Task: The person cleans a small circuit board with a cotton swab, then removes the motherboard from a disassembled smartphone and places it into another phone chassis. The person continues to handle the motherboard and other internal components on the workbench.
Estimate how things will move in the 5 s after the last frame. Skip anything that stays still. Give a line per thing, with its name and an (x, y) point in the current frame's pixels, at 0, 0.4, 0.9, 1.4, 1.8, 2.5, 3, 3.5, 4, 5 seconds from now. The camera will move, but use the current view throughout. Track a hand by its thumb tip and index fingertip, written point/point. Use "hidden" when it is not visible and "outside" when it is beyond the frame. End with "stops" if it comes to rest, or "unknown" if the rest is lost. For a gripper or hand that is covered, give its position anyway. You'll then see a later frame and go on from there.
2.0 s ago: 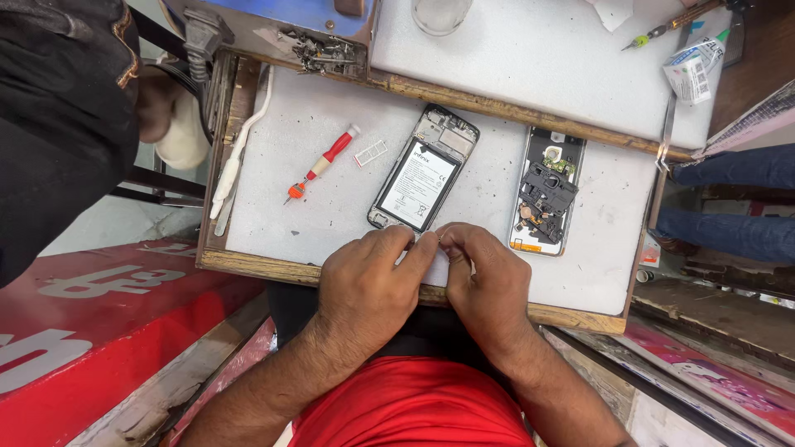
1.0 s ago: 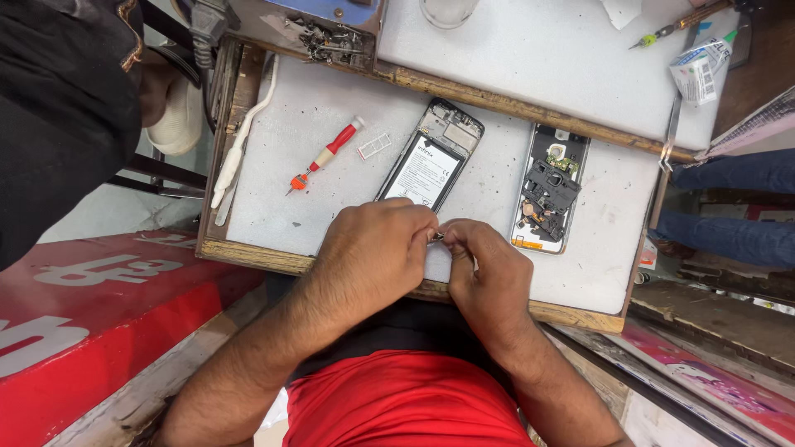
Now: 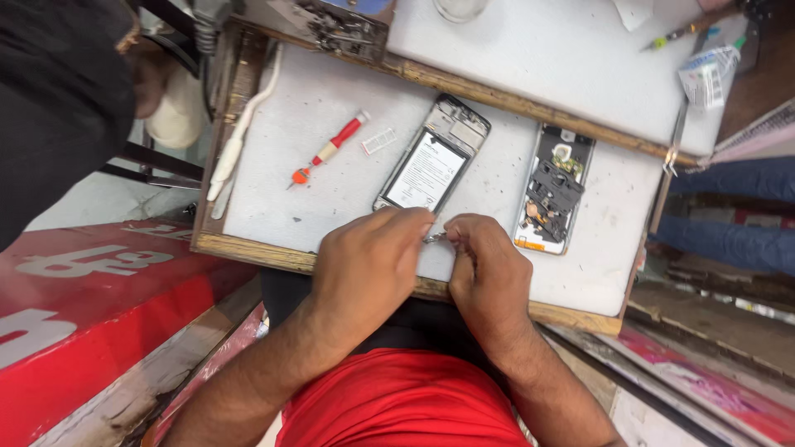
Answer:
left hand: (422, 232)/(429, 218) (416, 239)/(424, 226) (418, 241)/(428, 224) (421, 242)/(422, 237) (425, 237)/(423, 239) (418, 241)/(429, 225) (417, 242)/(429, 223) (426, 235)/(430, 232) (423, 238)/(430, 224) (413, 249)/(428, 234)
right hand: (468, 242)/(455, 228) (463, 236)/(453, 227) (462, 238)/(452, 228) (462, 248)/(447, 233) (464, 247)/(449, 235) (450, 238)/(459, 232) (452, 236)/(460, 230) (460, 234)/(454, 234) stops

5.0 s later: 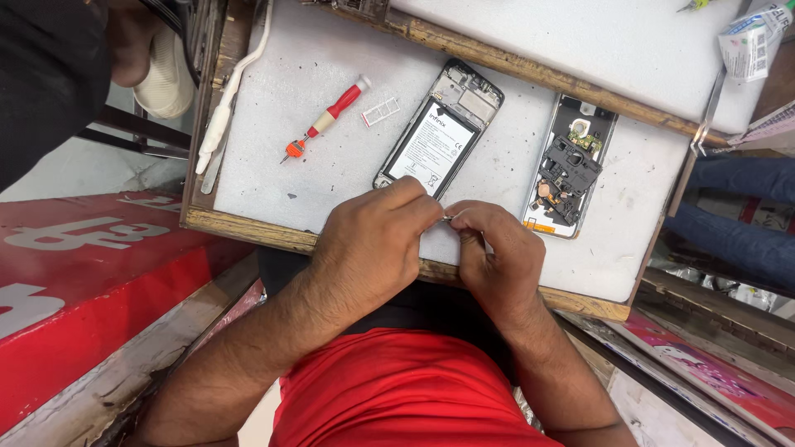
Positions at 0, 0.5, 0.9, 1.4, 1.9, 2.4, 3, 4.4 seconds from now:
small circuit board: (447, 217) (444, 221) (442, 220) (458, 209) (460, 211) (459, 214) (449, 221) (463, 223)
left hand: (416, 228)/(433, 212) (419, 222)/(430, 220) (426, 219)/(430, 217) (424, 213)/(437, 195) (421, 215)/(439, 194) (424, 219)/(438, 202) (426, 222)/(433, 218) (429, 225)/(446, 209)
right hand: (466, 219)/(463, 219) (473, 226)/(459, 224) (472, 222)/(460, 220) (461, 211)/(463, 196) (460, 212)/(463, 199) (457, 215)/(460, 204) (458, 217)/(457, 211) (458, 226)/(465, 212)

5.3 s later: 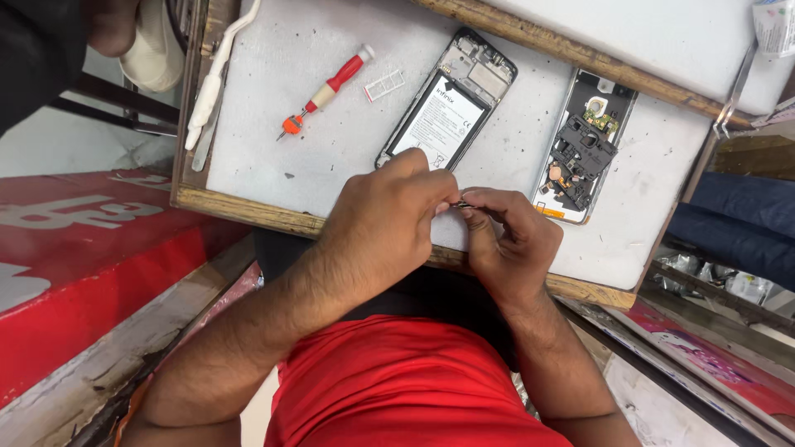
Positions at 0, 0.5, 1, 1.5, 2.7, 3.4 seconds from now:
small circuit board: (462, 204) (471, 193) (462, 186) (465, 186) (489, 186) (496, 191)
left hand: (442, 203)/(450, 198) (449, 191)/(458, 178) (444, 190)/(451, 171) (446, 186)/(458, 169) (462, 192)/(468, 175) (462, 197)/(473, 182)
right hand: (471, 204)/(475, 195) (472, 196)/(480, 183) (472, 190)/(474, 185) (478, 190)/(480, 184) (497, 190)/(509, 188) (505, 189)/(508, 198)

